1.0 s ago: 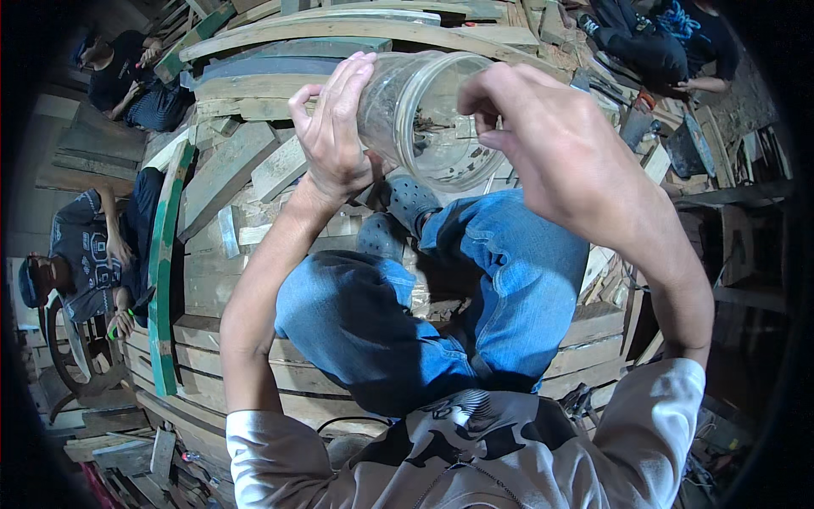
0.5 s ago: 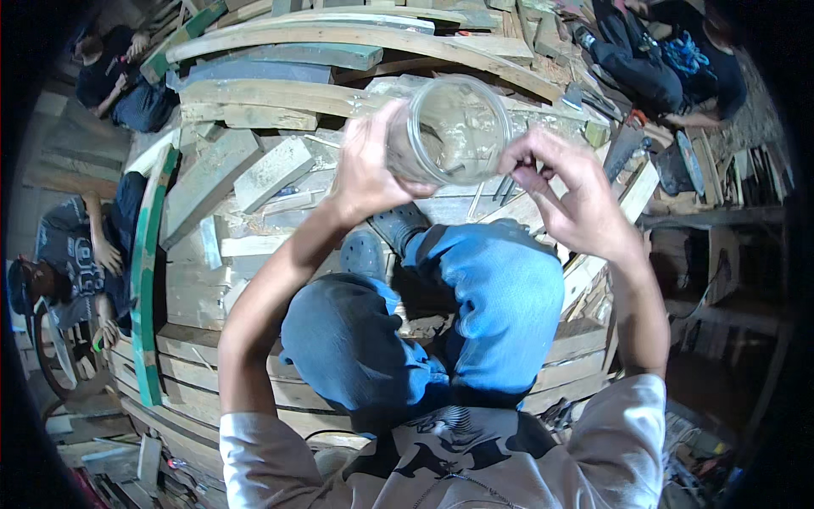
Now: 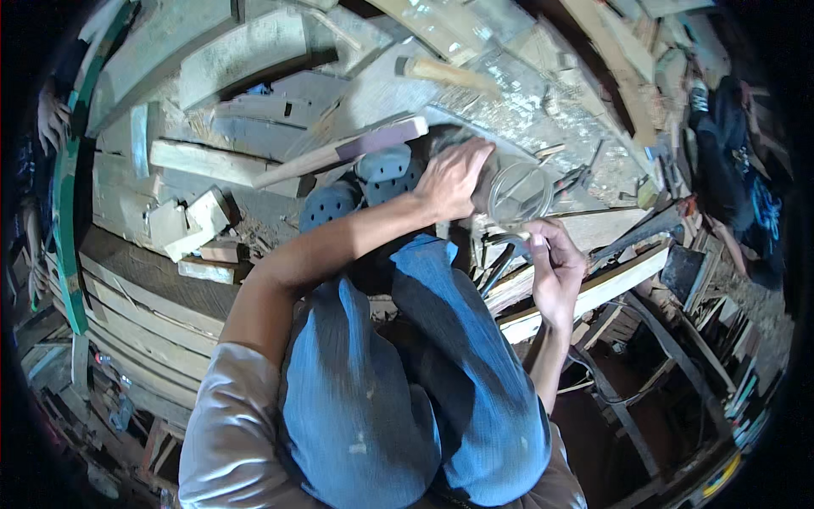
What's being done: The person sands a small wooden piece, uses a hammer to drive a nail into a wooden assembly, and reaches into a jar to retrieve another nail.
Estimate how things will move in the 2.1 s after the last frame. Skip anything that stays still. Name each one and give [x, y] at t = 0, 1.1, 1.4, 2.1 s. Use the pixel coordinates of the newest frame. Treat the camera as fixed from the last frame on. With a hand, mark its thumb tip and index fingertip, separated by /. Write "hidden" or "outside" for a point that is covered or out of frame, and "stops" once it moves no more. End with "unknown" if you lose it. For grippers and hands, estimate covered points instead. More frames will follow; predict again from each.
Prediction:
small metal nail: [520, 234] [433, 174] [430, 150] [402, 125]
left hand: [471, 190]/[485, 141] [426, 170]/[426, 169] [418, 152]/[407, 132] [383, 139]/[390, 125]
right hand: [532, 233]/[522, 227] [440, 180]/[438, 166] [434, 149]/[439, 145] [409, 118]/[416, 113]

